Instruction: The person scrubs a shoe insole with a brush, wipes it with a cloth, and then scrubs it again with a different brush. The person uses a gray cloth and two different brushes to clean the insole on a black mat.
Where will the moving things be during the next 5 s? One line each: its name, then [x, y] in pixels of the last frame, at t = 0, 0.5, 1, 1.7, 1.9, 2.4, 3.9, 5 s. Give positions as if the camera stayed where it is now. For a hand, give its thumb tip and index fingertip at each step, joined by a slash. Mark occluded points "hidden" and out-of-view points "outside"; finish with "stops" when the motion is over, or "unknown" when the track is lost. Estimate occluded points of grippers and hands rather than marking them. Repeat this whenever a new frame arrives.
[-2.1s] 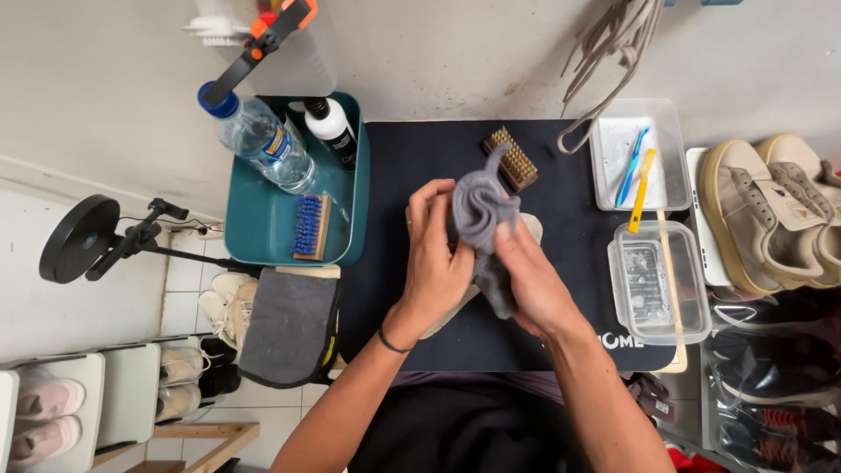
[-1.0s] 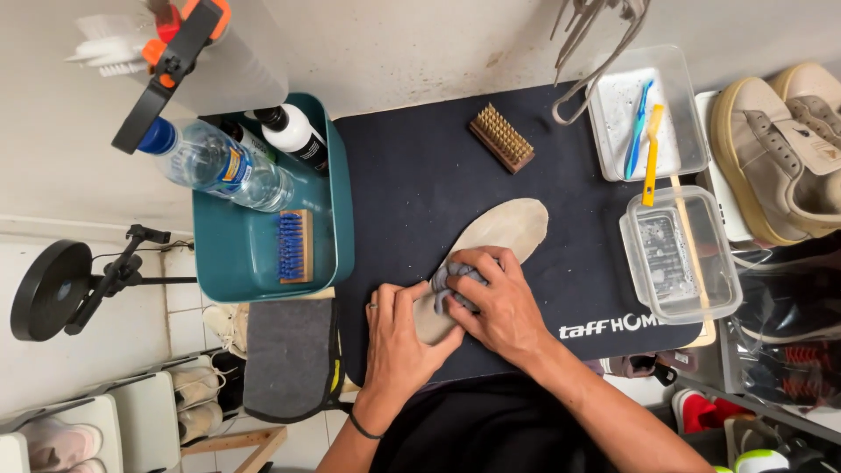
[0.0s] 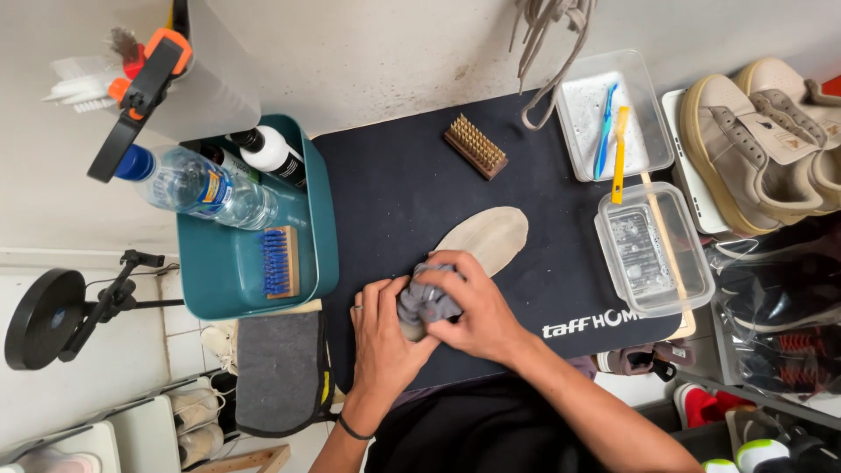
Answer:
gray cloth: [428, 297] [440, 282] [437, 263] [428, 288] [471, 262] [474, 279] [537, 258] [529, 263]
left hand: [439, 317]/[410, 282] [442, 320]/[406, 271] [445, 318]/[396, 264] [436, 314]/[394, 262] [449, 317]/[401, 263] [449, 315]/[420, 269] [422, 295]/[415, 261] [407, 292]/[413, 277]
right hand: [430, 313]/[418, 277] [436, 293]/[431, 272] [446, 284]/[432, 249] [435, 308]/[421, 288] [473, 271]/[466, 261] [474, 285]/[472, 270] [524, 267]/[522, 247] [537, 242]/[509, 255]

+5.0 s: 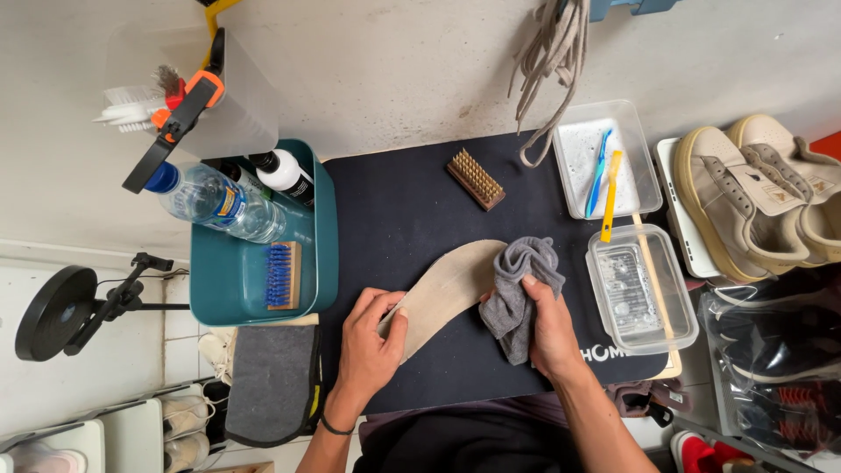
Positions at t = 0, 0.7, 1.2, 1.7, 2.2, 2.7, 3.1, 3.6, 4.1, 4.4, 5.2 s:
beige shoe insole: [444, 288] [435, 288] [429, 290] [434, 290] [421, 285] [438, 278] [432, 281] [435, 282] [446, 276] [441, 284] [447, 279]
gray cloth: [518, 292] [506, 293] [496, 299] [520, 285] [441, 277] [430, 297] [460, 254] [452, 276] [432, 346] [470, 271] [430, 330]
left hand: [400, 311]/[407, 297] [391, 312]/[397, 296] [385, 313]/[389, 298] [392, 313]/[400, 297] [409, 324]/[394, 284] [433, 334]/[405, 286] [437, 330]/[403, 286] [437, 331]/[403, 288] [421, 342]/[403, 272] [438, 332]/[406, 280] [430, 339]/[390, 276]
right hand: [526, 272]/[499, 282] [509, 280]/[486, 286] [499, 285]/[477, 292] [534, 273]/[528, 249] [436, 320]/[439, 289] [430, 310]/[418, 285] [461, 270]/[462, 236] [455, 268]/[454, 258] [415, 338]/[408, 326] [465, 262]/[473, 245] [423, 314]/[412, 299]

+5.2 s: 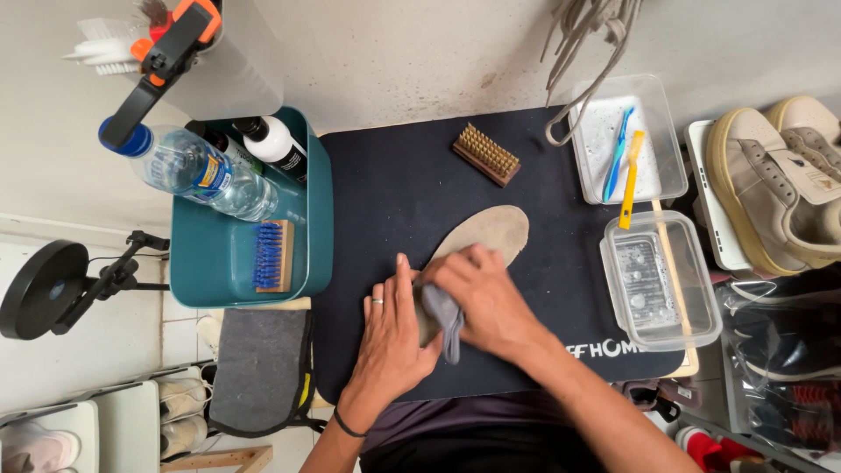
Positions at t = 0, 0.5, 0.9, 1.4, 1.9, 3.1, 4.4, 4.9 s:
beige shoe insole: [463, 263] [449, 261] [434, 227] [445, 237] [437, 250] [429, 281] [423, 299] [416, 313]
gray cloth: [444, 318] [521, 240] [486, 266] [509, 251] [468, 268] [477, 202] [508, 218] [420, 175]
left hand: [442, 328]/[401, 258] [443, 323]/[386, 259] [426, 285]/[396, 242] [426, 237]/[432, 213] [429, 221]/[459, 214] [385, 223]/[453, 223] [379, 232]/[458, 243] [407, 265]/[419, 245]
right hand: [436, 300]/[425, 284] [519, 230]/[530, 210] [488, 241]/[477, 222] [463, 254]/[476, 228] [444, 287]/[468, 234] [464, 204]/[474, 174] [512, 201]/[534, 189] [405, 187]/[439, 143]

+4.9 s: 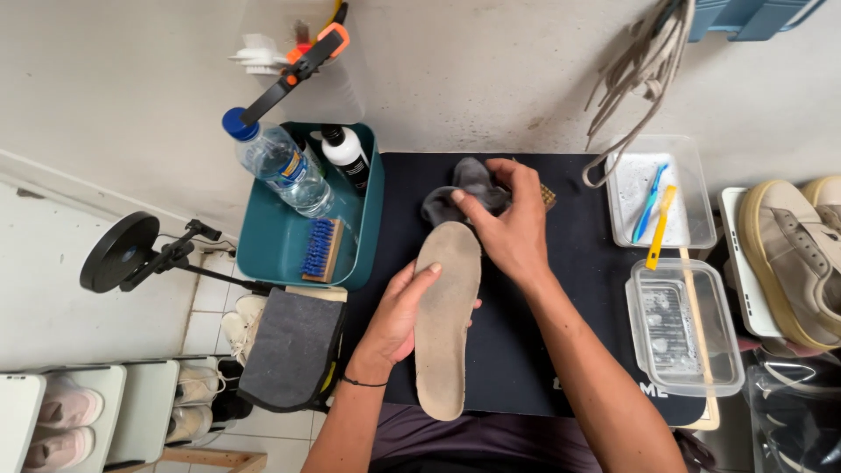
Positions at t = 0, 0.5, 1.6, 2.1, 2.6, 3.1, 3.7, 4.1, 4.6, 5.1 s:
beige shoe insole: [445, 317] [467, 318] [439, 303] [439, 303] [473, 292] [501, 299] [505, 298] [506, 298] [485, 303] [475, 305]
wooden brush with blue bristles: [322, 248] [322, 248] [314, 224] [423, 227] [715, 308] [673, 308] [687, 306] [679, 314] [713, 316] [524, 290]
left hand: [448, 265]/[459, 253] [456, 286]/[466, 260] [313, 239]/[301, 233] [395, 243]/[391, 244] [501, 312]/[494, 288] [522, 329]/[525, 297] [516, 333]/[513, 271] [510, 338]/[508, 267] [477, 346]/[469, 283] [464, 352]/[440, 296]
right hand: [457, 197]/[492, 165] [521, 252]/[518, 244] [397, 238]/[397, 234] [453, 257]/[441, 213] [715, 313]/[738, 285] [665, 330]/[682, 293] [677, 325]/[701, 297] [673, 332]/[686, 300] [702, 328]/[745, 299] [540, 310]/[509, 279]

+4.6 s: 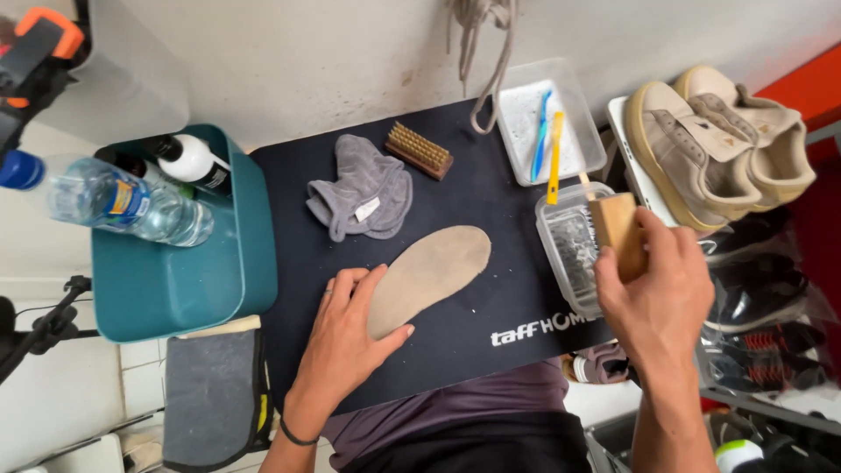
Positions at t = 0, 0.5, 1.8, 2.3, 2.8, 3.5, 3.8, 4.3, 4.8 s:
wooden brush with blue bristles: [616, 236] [436, 263] [404, 268] [450, 255] [420, 270] [437, 273] stops
left hand: [408, 330]/[383, 268] [396, 341]/[356, 291] [390, 332]/[351, 292] [395, 334]/[350, 294] [392, 335]/[350, 294] [384, 259]/[389, 251] [405, 253]/[399, 250] [394, 242]/[393, 239] [242, 256]/[224, 247]
right hand: [609, 252]/[640, 213] [457, 278]/[416, 256] [380, 288]/[375, 266] [424, 275]/[427, 247] [398, 298]/[391, 265] [413, 301]/[421, 273] [419, 299]/[425, 271] [420, 298]/[426, 270] [413, 303]/[423, 272]

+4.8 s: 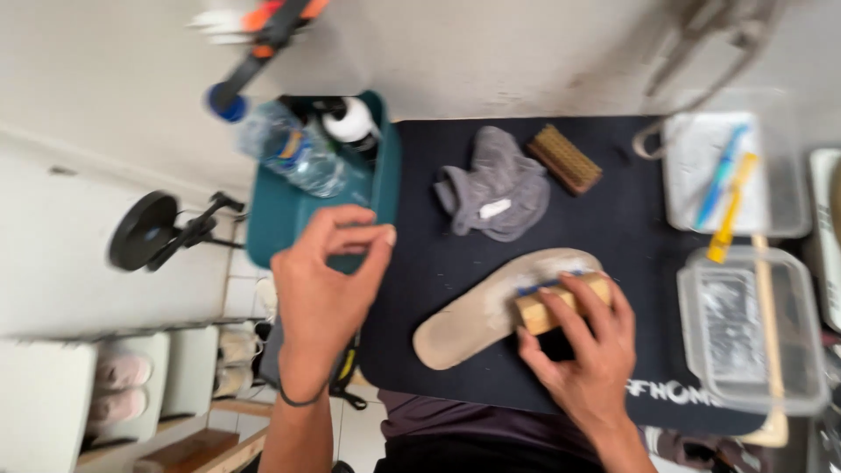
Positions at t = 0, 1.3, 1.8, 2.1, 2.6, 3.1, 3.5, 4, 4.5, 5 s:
wooden brush with blue bristles: [562, 301] [489, 300] [527, 268] [519, 274] [551, 264] [547, 304] [565, 291] [540, 267] [520, 274] [498, 276]
left hand: [385, 235]/[372, 221] [470, 333]/[457, 293] [484, 343]/[464, 293] [481, 343]/[462, 293] [483, 343]/[458, 292] [483, 343]/[456, 294] [483, 344]/[455, 295] [484, 347]/[455, 294] [483, 343]/[452, 297] [478, 344]/[452, 302]
right hand: [523, 323]/[545, 297] [459, 326]/[465, 292] [486, 282]/[501, 256] [481, 290]/[493, 262] [512, 283]/[529, 252] [514, 325]/[524, 292] [525, 306]/[541, 279] [503, 285]/[516, 254] [485, 295]/[494, 263] [464, 303]/[472, 267]

